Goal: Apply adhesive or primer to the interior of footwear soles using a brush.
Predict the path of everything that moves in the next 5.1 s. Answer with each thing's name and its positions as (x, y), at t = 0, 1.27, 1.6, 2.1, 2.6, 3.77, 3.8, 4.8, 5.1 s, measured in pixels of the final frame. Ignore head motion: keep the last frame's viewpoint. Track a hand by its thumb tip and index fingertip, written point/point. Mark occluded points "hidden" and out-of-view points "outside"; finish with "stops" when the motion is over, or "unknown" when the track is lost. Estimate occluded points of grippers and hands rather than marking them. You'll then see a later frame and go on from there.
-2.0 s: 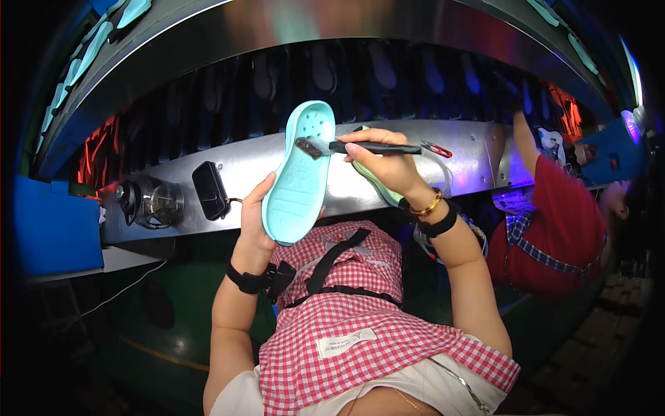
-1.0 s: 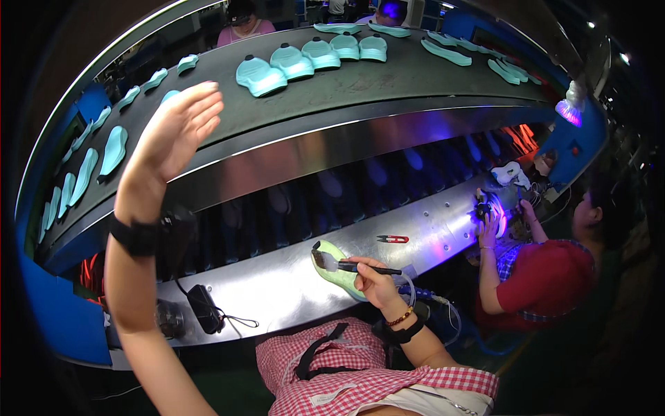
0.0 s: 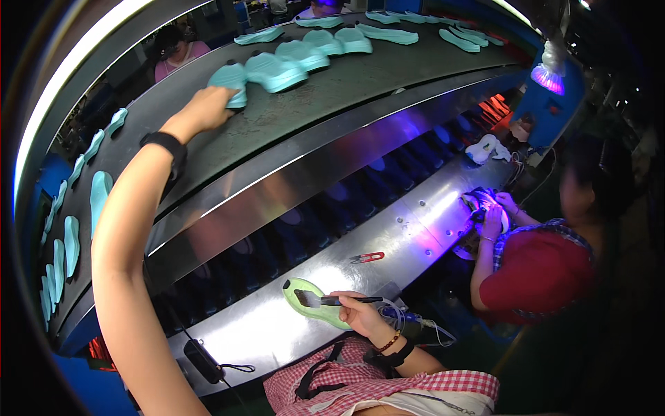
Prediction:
black-handled glue brush: (338, 301) (276, 333) (248, 350) (257, 368) (268, 378) (281, 395) (288, 394) (278, 386) (271, 378)
turquoise shoe sole: (229, 83) (257, 356) (257, 356) (250, 365) (212, 368) (258, 375) (256, 376) (243, 369) (233, 375)
left hand: (231, 114)/(238, 93) (222, 353)/(253, 333) (224, 351)/(243, 330) (214, 360)/(233, 337) (186, 380)/(198, 347) (232, 374)/(251, 363) (234, 374)/(252, 363) (205, 369)/(226, 344) (193, 377)/(216, 344)
right hand: (344, 299)/(333, 294) (275, 337)/(269, 328) (245, 357)/(236, 347) (255, 378)/(246, 369) (271, 386)/(258, 380) (292, 401)/(279, 402) (295, 401)/(283, 403) (277, 390)/(268, 387) (271, 387)/(257, 380)

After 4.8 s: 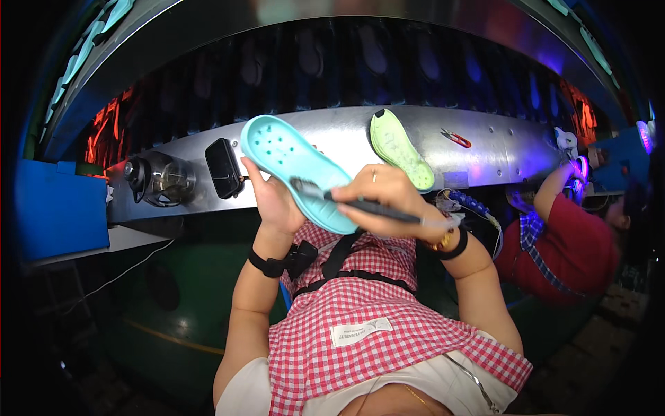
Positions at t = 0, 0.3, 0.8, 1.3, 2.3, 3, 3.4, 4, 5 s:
black-handled glue brush: (355, 203) (366, 182) (373, 191) (360, 198) (395, 217) (377, 194) (360, 174) (405, 180) (431, 168)
turquoise shoe sole: (301, 173) (293, 171) (260, 156) (282, 118) (349, 180) (332, 156) (321, 137) (301, 140) outside
left hand: (244, 161)/(294, 134) (227, 161)/(290, 124) (184, 159)/(250, 108) (236, 155)/(283, 120) (315, 162)/(337, 162) (296, 155)/(320, 143) (285, 150)/(308, 131) (261, 156)/(285, 132) outside
right hand: (349, 209)/(343, 199) (355, 197)/(344, 180) (374, 202)/(363, 187) (353, 207)/(341, 191) (396, 224)/(376, 222) (375, 208)/(358, 192) (350, 178)/(342, 163) (412, 187)/(395, 175) (432, 168)/(424, 156)

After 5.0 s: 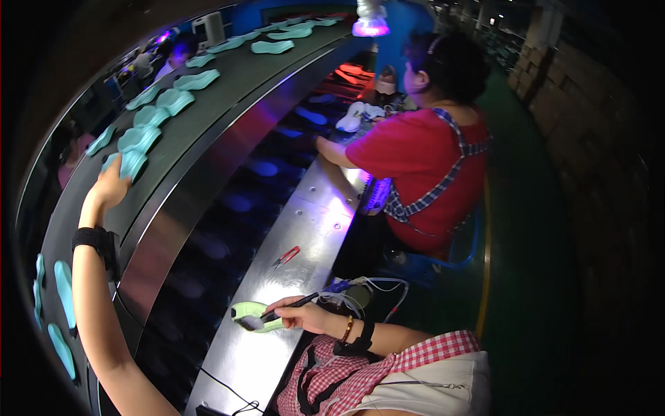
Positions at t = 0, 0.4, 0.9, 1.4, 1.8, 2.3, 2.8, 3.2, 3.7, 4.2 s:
black-handled glue brush: (279, 312) (274, 311) (263, 294) (224, 337) (267, 368) (230, 351) (249, 364) (251, 365) (250, 366) (267, 379)
turquoise shoe sole: (127, 164) (108, 229) (206, 387) (242, 369) (228, 376) (234, 375) (217, 381) (213, 380) (198, 391) (216, 351)
left hand: (126, 178)/(118, 158) (99, 248)/(98, 253) (189, 410)/(213, 376) (214, 381)/(227, 350) (204, 391)/(212, 362) (204, 393)/(207, 367) (192, 400)/(195, 365) (191, 406)/(191, 365) outside/(177, 375) (202, 385)/(213, 361)
right hand: (278, 312)/(268, 311) (275, 321)/(265, 314) (261, 297)/(255, 291) (223, 345)/(216, 341) (272, 378)/(262, 377) (231, 365)/(223, 362) (256, 385)/(243, 384) (257, 374)/(244, 373) (256, 370)/(244, 369) (278, 387)/(262, 389)

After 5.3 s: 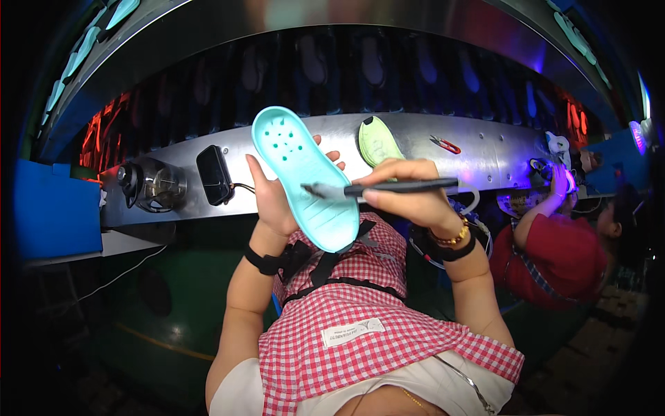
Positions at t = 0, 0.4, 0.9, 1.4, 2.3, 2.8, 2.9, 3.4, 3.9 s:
black-handled glue brush: (379, 188) (384, 216) (377, 231) (364, 194) (398, 223) (412, 207) (403, 189) (381, 154) (402, 186)
turquoise shoe sole: (306, 179) (296, 178) (263, 164) (282, 123) (349, 166) (336, 179) (334, 176) (331, 148) (316, 128)
left hand: (249, 153)/(313, 131) (237, 162)/(303, 136) (192, 169)/(266, 121) (238, 159)/(290, 122) (304, 148)/(333, 153) (308, 162)/(327, 166) (304, 162)/(322, 166) (295, 146)/(326, 144) (264, 135)/(297, 128)
right hand: (370, 199)/(363, 181) (370, 227)/(360, 212) (370, 243)/(356, 231) (356, 207)/(346, 192) (390, 237)/(373, 231) (412, 214)/(390, 211) (406, 197)/(384, 187) (375, 159)/(367, 146) (406, 195)/(392, 180)

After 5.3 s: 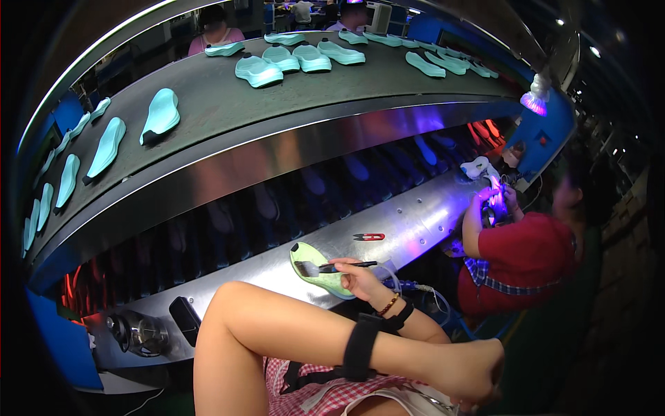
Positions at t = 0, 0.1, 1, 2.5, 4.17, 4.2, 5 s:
black-handled glue brush: (335, 267) (324, 270) (337, 261) (344, 259) (299, 281) (293, 272) (315, 306)
turquoise shoe sole: (258, 71) (258, 71) (258, 71) (221, 159) (263, 303) (267, 303) (222, 301)
left hand: (499, 395)/(474, 401) (503, 413)/(496, 407) (277, 126)/(273, 116) (177, 188)/(174, 166) (219, 299)/(255, 276) (222, 298)/(260, 276) (181, 319)/(211, 273)
right hand: (339, 266)/(331, 263) (325, 268)/(318, 266) (342, 260)/(333, 256) (339, 261)/(335, 255) (296, 298)/(287, 290) (289, 283)/(280, 274) (314, 323)/(301, 313)

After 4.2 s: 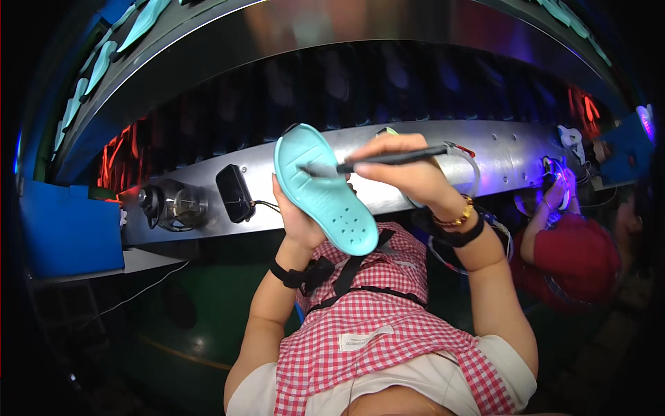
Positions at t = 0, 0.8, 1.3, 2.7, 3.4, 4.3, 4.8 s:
black-handled glue brush: (372, 161) (388, 213) (389, 205) (406, 221) (387, 254) (392, 220) (397, 186)
turquoise shoe sole: (324, 190) (271, 180) (265, 172) (330, 204) (303, 197) (288, 175) (309, 146)
left hand: (272, 175)/(324, 156) (214, 197)/(265, 142) (199, 196)/(250, 134) (268, 198)/(307, 192) (245, 191)/(300, 162) (215, 183)/(284, 135) (421, 136)/(421, 107)
right hand: (363, 174)/(354, 159) (379, 233)/(369, 217) (378, 218)/(367, 204) (408, 232)/(400, 221) (383, 260)/(374, 253) (384, 234)/(377, 221) (365, 191)/(371, 179)

